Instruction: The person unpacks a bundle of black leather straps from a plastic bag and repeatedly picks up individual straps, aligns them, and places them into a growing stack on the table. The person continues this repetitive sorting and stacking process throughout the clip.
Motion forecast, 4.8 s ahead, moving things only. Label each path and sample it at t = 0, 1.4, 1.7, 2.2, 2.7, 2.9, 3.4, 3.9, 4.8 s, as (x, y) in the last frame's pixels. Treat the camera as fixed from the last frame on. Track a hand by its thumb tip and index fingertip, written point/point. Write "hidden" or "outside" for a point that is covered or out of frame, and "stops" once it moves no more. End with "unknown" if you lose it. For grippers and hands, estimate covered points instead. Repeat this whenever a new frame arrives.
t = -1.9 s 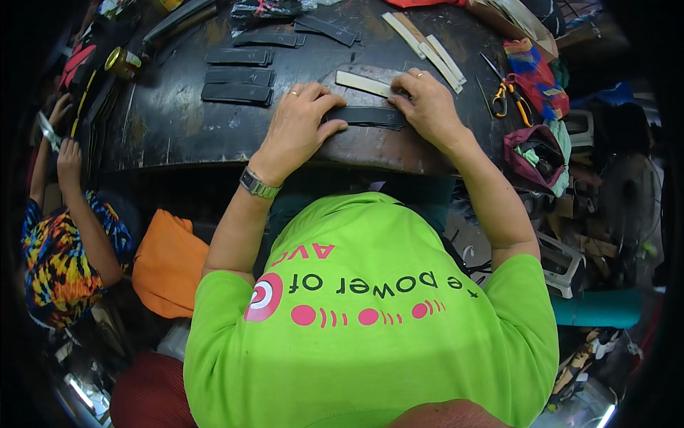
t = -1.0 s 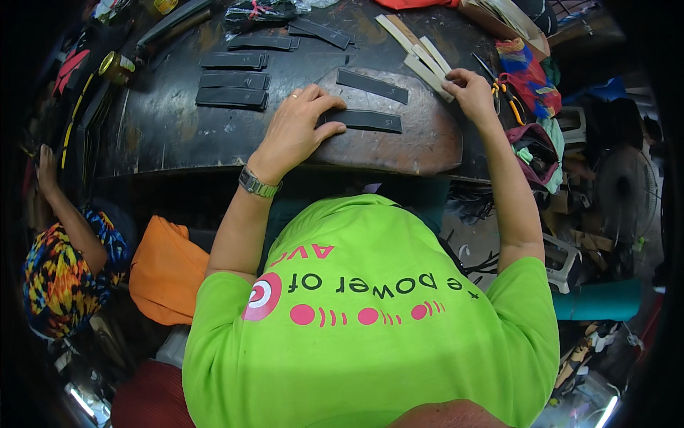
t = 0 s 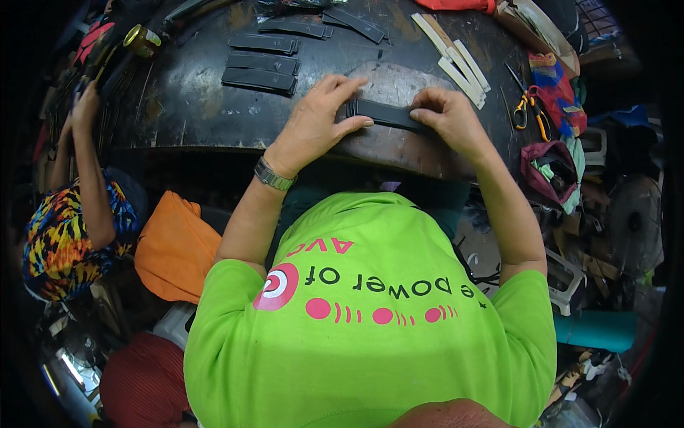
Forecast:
single black leather strap: (387, 113) (380, 93) stops
small stack of black straps: (383, 117) (376, 94) (377, 95) stops
wide pile of black straps: (261, 72) (251, 70) (242, 79) (228, 91) stops
small stack of black straps: (263, 44) (263, 44) (263, 44) (264, 45) (261, 50) (252, 64) stops
small stack of black straps: (296, 29) (296, 29) (296, 29) (296, 29) (296, 29) (296, 29) (298, 28) (280, 54) (288, 49)
small stack of black straps: (355, 24) (355, 24) (355, 24) (355, 24) (355, 24) (355, 24) (355, 24) (355, 24) (339, 34)
left hand: (362, 119)/(365, 83) (301, 83)/(295, 56) (284, 94)/(280, 67) (273, 57)/(271, 35) (277, 59)/(277, 40) (263, 69)/(265, 53) (309, 42)/(307, 17) (287, 50)/(287, 38) (332, 38)/(345, 25)
right hand: (414, 116)/(415, 109) (404, 104)/(398, 87) stops

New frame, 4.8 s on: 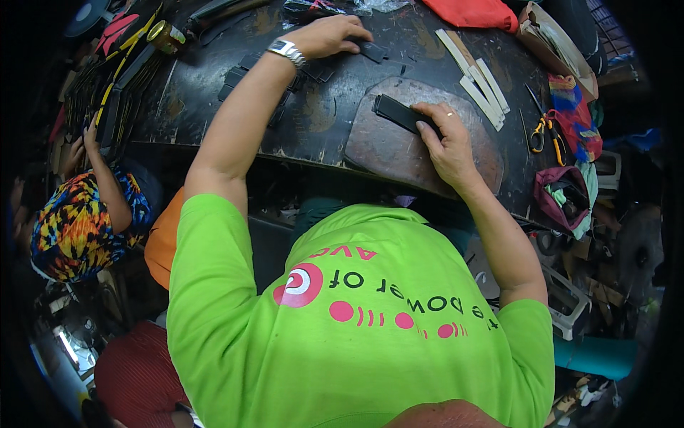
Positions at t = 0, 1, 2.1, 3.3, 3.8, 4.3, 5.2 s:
single black leather strap: (403, 114) (348, 43) (355, 41) (354, 47) stops
small stack of black straps: (402, 117) (349, 45) (355, 44) stops
small stack of black straps: (363, 47) (320, 52) stops
clear plastic bag: (337, 7) (337, 7) outside (444, 100) (437, 117) (430, 116) (422, 118)
bundle of black leather straps: (315, 10) (315, 10) (341, 3) (393, 110) (382, 113) stops
left hand: (357, 49)/(369, 37) (326, 71)/(331, 48) (325, 15)/outside (356, 123)/(388, 122) (441, 112)/(445, 107) (388, 103)/(407, 89) (459, 227)/(490, 174)
right hand: (423, 126)/(418, 109) (367, 43)/(365, 37) (361, 39)/(365, 33) (545, 82)/(522, 70) (469, 136)/(462, 126) (550, 110)/(570, 85) (475, 104)/(466, 88)

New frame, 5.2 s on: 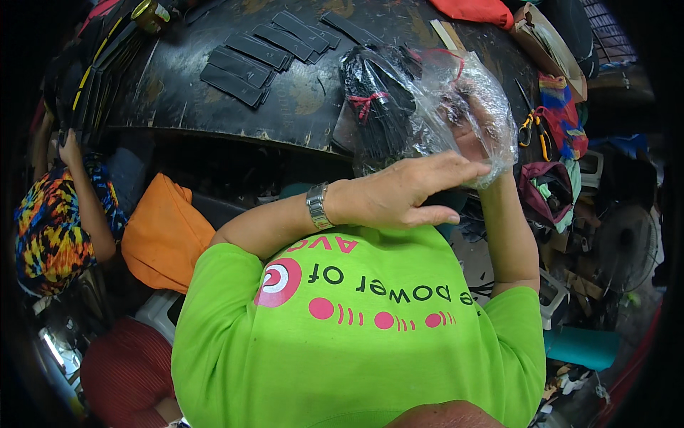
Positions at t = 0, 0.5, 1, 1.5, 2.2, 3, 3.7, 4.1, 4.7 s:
clear plastic bag: (422, 109) (412, 117) (409, 118) (405, 120) (425, 128) stops
bundle of black leather straps: (376, 105) (376, 105) (376, 105) (376, 105) (395, 115) (407, 116) (410, 116) (414, 113) (442, 123)
pink string tie: (366, 103) (366, 103) (366, 103) (366, 103) (402, 107) (412, 116) (411, 110) (410, 100) hidden
left hand: (454, 220)/(488, 170) (386, 175)/(398, 162) (359, 134)/(352, 122) (351, 124)/(352, 121) (369, 130)/(372, 128) (365, 135)/(369, 136) (378, 133)/(379, 135) (363, 124)/(377, 120) (341, 112)/(348, 113)
right hand: (473, 98)/(464, 81) (436, 141)/(437, 122) (439, 138)/(427, 123) (416, 140)/(416, 119) (414, 126)/(425, 89) (425, 141)/(433, 108) (424, 126)/(440, 86) (421, 110)/(435, 87) (448, 114)/(450, 83)

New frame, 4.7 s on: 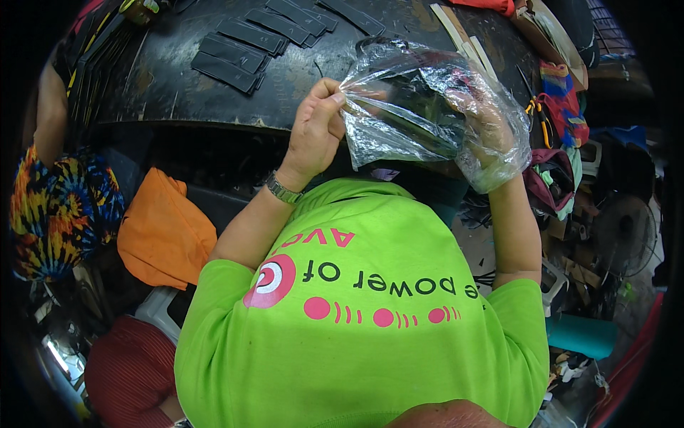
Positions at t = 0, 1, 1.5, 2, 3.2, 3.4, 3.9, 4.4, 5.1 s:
clear plastic bag: (427, 112) (430, 113) (445, 116) (479, 118) (419, 117) (403, 115) stops
bundle of black leather straps: (444, 105) (470, 105) (489, 118) (480, 102) (459, 127) (464, 121) (459, 97) (454, 100) (429, 84)
pink string tie: hidden hidden hidden hidden hidden hidden (475, 101) (468, 108) (444, 104)
left hand: (339, 95)/(346, 96) (409, 155)/(442, 107) (443, 150)/(458, 118) (485, 176)/(502, 119) (439, 79)/(447, 68) (436, 83)/(440, 74) (423, 104)/(448, 89) (416, 122)/(418, 98) (440, 125)/(436, 72)
right hand: (450, 96)/(451, 66) (463, 129)/(480, 77) (478, 135)/(499, 91) (451, 127)/(481, 65) (455, 153)/(459, 109) (456, 152)/(463, 107) (465, 98)/(464, 79) (466, 99)/(473, 75) (462, 111)/(469, 73)

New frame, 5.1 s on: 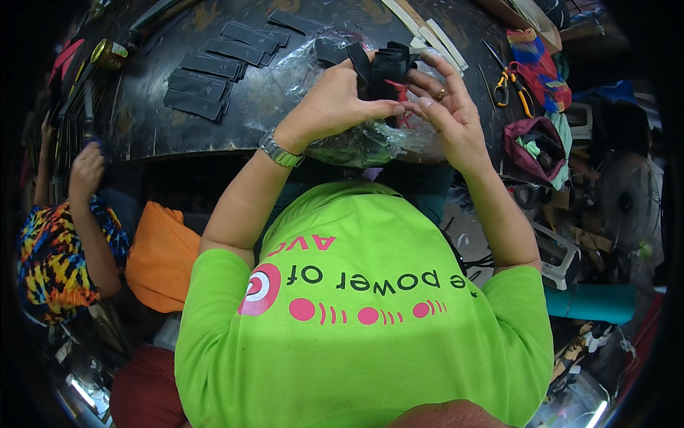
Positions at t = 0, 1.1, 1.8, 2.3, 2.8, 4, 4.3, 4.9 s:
bundle of black leather straps: (385, 77) (359, 91) (360, 92) (357, 92) (367, 92) (427, 82) (422, 84) (370, 78)
pink string tie: (400, 94) (378, 104) (389, 106) (383, 95) (392, 107) (413, 96) (412, 94) (391, 75)
left hand: (402, 115)/(391, 64) (373, 123)/(371, 84) (369, 118)/(363, 82) (366, 124)/(360, 68) (376, 124)/(366, 66) (391, 139)/(376, 53) (400, 125)/(392, 59) (377, 76)/(388, 66)
right hand: (421, 97)/(424, 57) (402, 106)/(405, 95) (432, 130)/(427, 127) (434, 79)/(432, 64) (373, 125)/(389, 62) (427, 99)/(465, 33) (424, 91)/(457, 31) (410, 98)/(424, 47)

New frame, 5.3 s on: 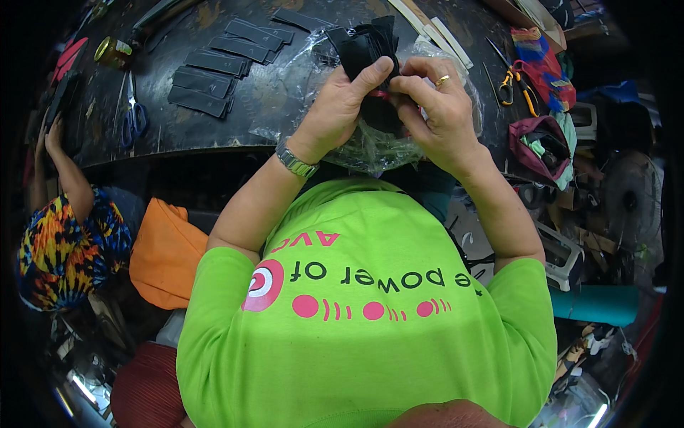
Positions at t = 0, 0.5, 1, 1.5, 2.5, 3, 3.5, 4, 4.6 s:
bundle of black leather straps: (372, 73) (378, 78) (372, 85) (369, 84) (378, 77) (373, 75) (323, 52) (376, 123) (376, 113)
pink string tie: (381, 94) (383, 109) (393, 112) (385, 100) (415, 114) (415, 120) (421, 132) (419, 103) (405, 120)
left hand: (377, 60)/(392, 58) (364, 50)/(397, 53) (333, 49)/(393, 52) (315, 40)/(380, 40) (362, 33)/(399, 46) (361, 36)/(385, 40) (276, 3)/(312, 3) (403, 118)/(406, 113) (401, 106)/(405, 100)
right hand: (396, 101)/(395, 85) (405, 125)/(404, 104) (409, 94)/(396, 72) (419, 111)/(404, 98) (419, 134)/(432, 124) (415, 133)/(428, 121) (440, 156)/(434, 143) (431, 103)/(425, 83) (406, 120)/(401, 112)

